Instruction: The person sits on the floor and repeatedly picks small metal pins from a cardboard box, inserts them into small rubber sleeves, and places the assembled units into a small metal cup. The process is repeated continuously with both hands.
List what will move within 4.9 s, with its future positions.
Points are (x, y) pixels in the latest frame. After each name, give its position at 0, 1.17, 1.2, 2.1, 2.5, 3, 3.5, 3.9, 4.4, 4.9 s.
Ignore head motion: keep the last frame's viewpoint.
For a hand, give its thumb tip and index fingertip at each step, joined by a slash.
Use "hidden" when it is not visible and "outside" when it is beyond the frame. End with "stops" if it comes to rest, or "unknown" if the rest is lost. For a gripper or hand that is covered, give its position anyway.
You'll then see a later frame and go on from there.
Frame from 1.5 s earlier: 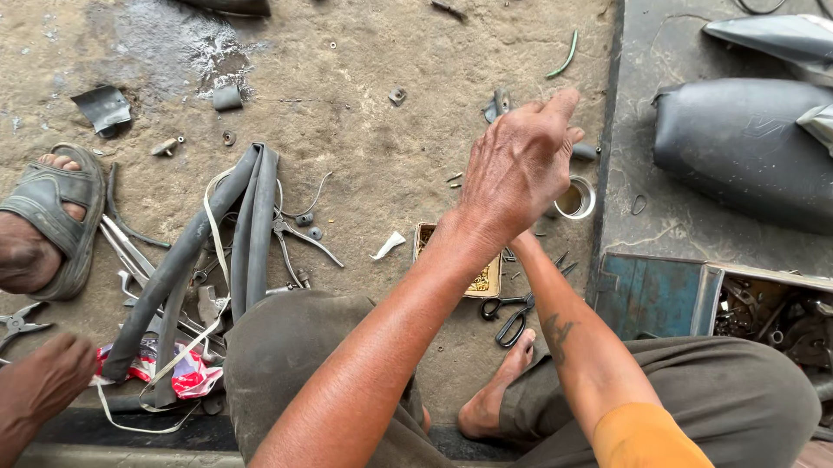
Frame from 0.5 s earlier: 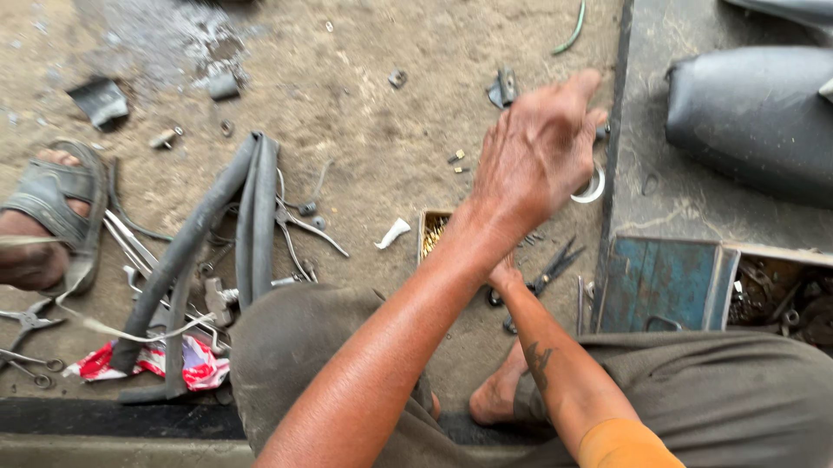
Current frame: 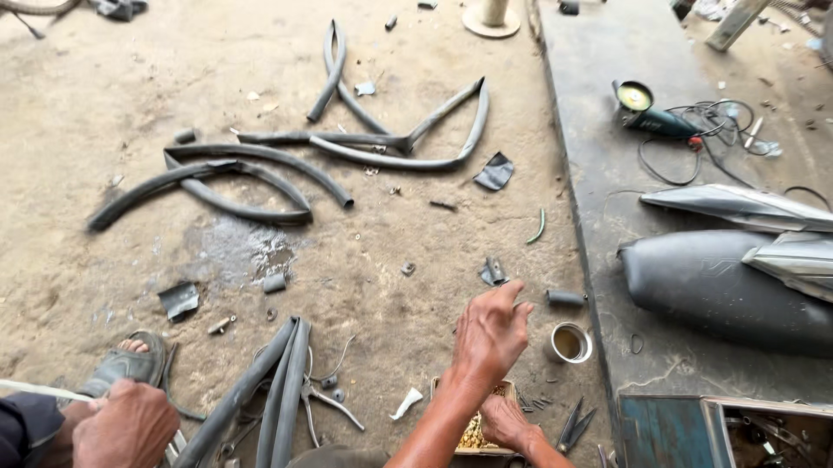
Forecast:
small brass pin: hidden (524, 316) (524, 316) (510, 297) (503, 289) (528, 301) (531, 306) (546, 310) (589, 308) (595, 308)
thin black rubber sleeve: hidden (576, 391) (578, 391) hidden hidden hidden hidden hidden (612, 304) (597, 303)
left hand: (525, 308)/(519, 285) (535, 317)/(535, 316) (536, 317)/(535, 317) (533, 316)/(531, 315) (517, 289)/(519, 290) (523, 304)/(528, 298) (522, 306)/(532, 311) (540, 313)/(542, 303) (577, 318)/(584, 313) (587, 311)/(592, 308)
right hand: (482, 414)/(460, 383) (564, 392)/(558, 387) (566, 392)/(560, 387) (544, 389)/(546, 380) (552, 354)/(555, 364) (572, 342)/(567, 333) (567, 344)/(563, 343) (584, 332)/(576, 331) (612, 314)/(603, 293) (623, 319)/(614, 305)

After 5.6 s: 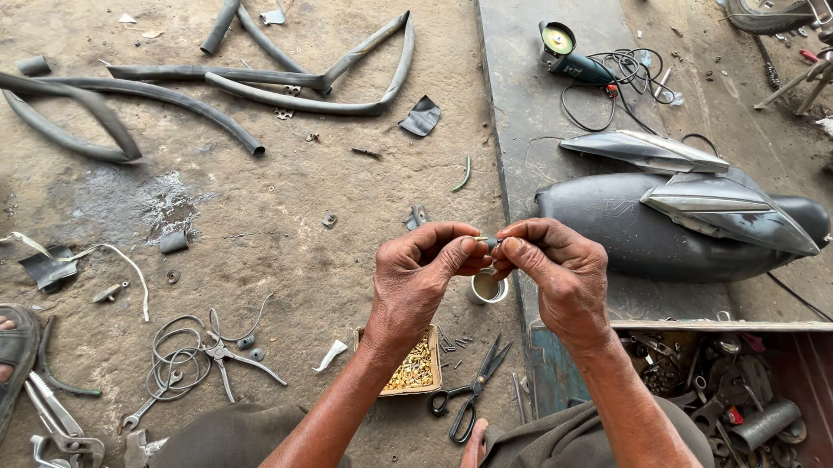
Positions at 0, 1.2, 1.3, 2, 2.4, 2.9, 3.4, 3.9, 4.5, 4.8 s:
thin black rubber sleeve: (496, 242) (524, 240) (532, 236) (505, 245) (497, 244) (495, 248) (493, 249) (490, 246) (470, 245) (474, 248)
left hand: (468, 243)/(474, 234) (468, 249)/(473, 237) (468, 249)/(472, 237) (474, 254)/(479, 240) (470, 252)/(478, 237) (473, 253)/(479, 239) (474, 254)/(480, 241) (475, 248)/(482, 241) (458, 252)/(470, 245) (453, 252)/(466, 246)
right hand: (513, 246)/(505, 238) (524, 249)/(526, 225) (530, 249)/(528, 225) (520, 253)/(517, 230) (514, 247)/(505, 239) (506, 252)/(501, 244) (504, 253)/(498, 246) (499, 250)/(495, 245) (481, 256)/(478, 252) (469, 259)/(468, 256)

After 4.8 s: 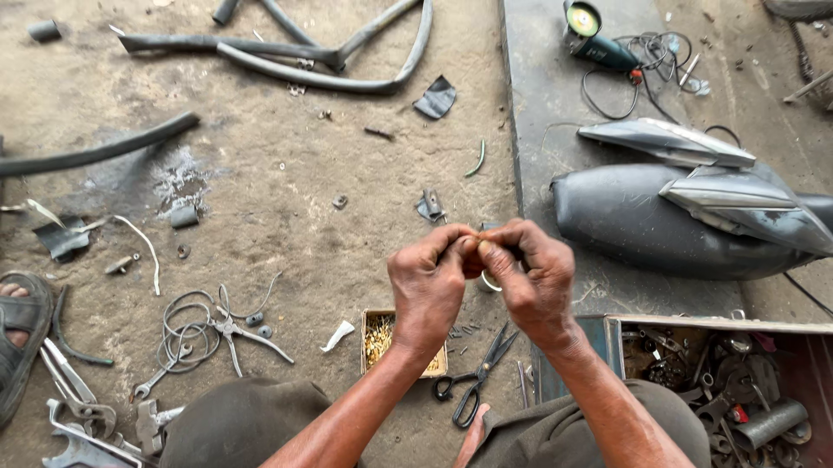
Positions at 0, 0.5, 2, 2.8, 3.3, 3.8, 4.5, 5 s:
small brass pin: (488, 239) (492, 241) (492, 250) hidden hidden (463, 236) (506, 256) (505, 266)
thin black rubber sleeve: (491, 235) (497, 240) (498, 249) hidden hidden (462, 219) (497, 257) (497, 267)
left hand: (469, 238)/(483, 233) (483, 241)/(485, 235) (478, 246)/(487, 257) (473, 258)/(486, 274) (468, 241)/(487, 260) (452, 231)/(477, 238) (494, 265)/(494, 248) (493, 273)/(493, 262)
right hand: (485, 245)/(485, 242) (507, 246)/(506, 238) (510, 247)/(505, 251) (491, 264)/(491, 263) (491, 246)/(487, 242) (464, 249)/(469, 232) (514, 260)/(511, 244) (512, 272)/(519, 258)

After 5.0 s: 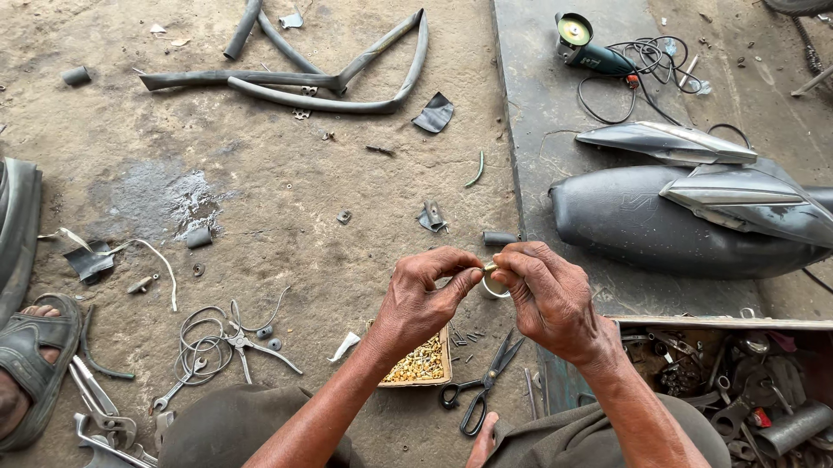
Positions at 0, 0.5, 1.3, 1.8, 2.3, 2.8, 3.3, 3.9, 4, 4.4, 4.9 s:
small brass pin: (491, 268) (489, 292) (481, 320) (482, 298) (482, 278) (487, 295) (484, 323) (476, 319) (475, 313) (472, 288) (491, 298)
thin black rubber sleeve: (483, 269) (483, 292) hidden hidden (473, 277) (480, 294) (480, 322) (473, 303) (472, 300) (469, 288) (485, 297)
left hand: (480, 275)/(480, 265) (480, 298)/(481, 294) (461, 326)/(478, 304) (457, 314)/(472, 288) (466, 287)/(471, 272) (473, 304)/(475, 287) (464, 335)/(480, 312) (456, 332)/(471, 301) (457, 333)/(470, 302) (460, 299)/(466, 283) (481, 305)/(482, 295)
right hand: (497, 273)/(501, 258) (495, 301)/(501, 286) (491, 325)/(490, 319) (484, 296)/(483, 311) (492, 279)/(491, 288) (493, 302)/(497, 291) (499, 334)/(492, 316) (480, 321)/(478, 321) (483, 321)/(479, 326) (482, 291)/(479, 296) (496, 307)/(501, 288)

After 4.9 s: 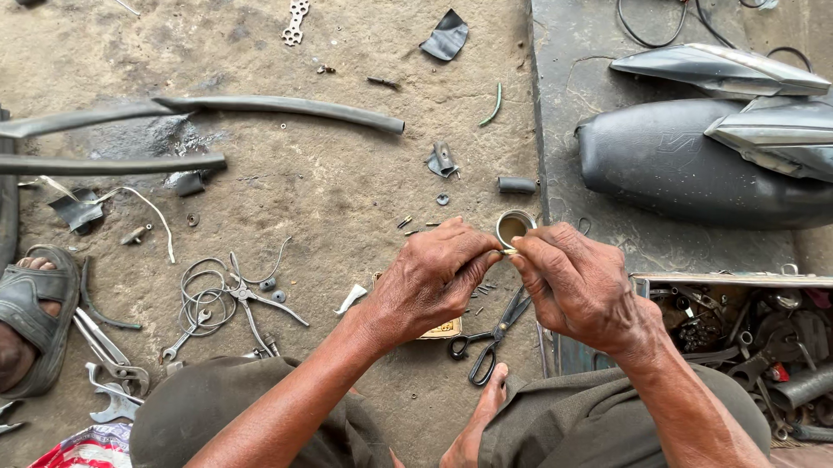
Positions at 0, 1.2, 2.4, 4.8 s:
small brass pin: (509, 252) (499, 284) (511, 248) hidden
left hand: (498, 260)/(499, 248) (473, 297)/(492, 274) (502, 255)/(505, 240) (566, 223)/(557, 214)
right hand: (514, 262)/(522, 241) (509, 293)/(506, 277) (518, 255)/(526, 239) (535, 237)/(536, 235)

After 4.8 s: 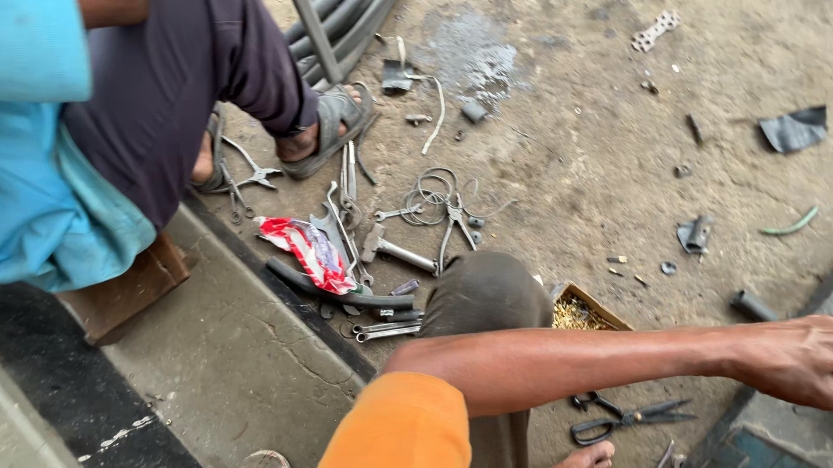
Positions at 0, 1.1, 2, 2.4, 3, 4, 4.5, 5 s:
small brass pin: hidden outside outside outside outside (774, 355) (787, 354) (817, 343)
thin black rubber sleeve: hidden outside outside outside (824, 336) hidden hidden hidden
left hand: outside outside outside outside (813, 338)/(814, 328) (737, 347)/(758, 347) (734, 332)/(777, 338) (746, 319)/(794, 322)
right hand: (796, 387)/(799, 386) outside outside outside outside (771, 378)/(794, 358) (805, 359)/(788, 355) (799, 337)/(774, 337)

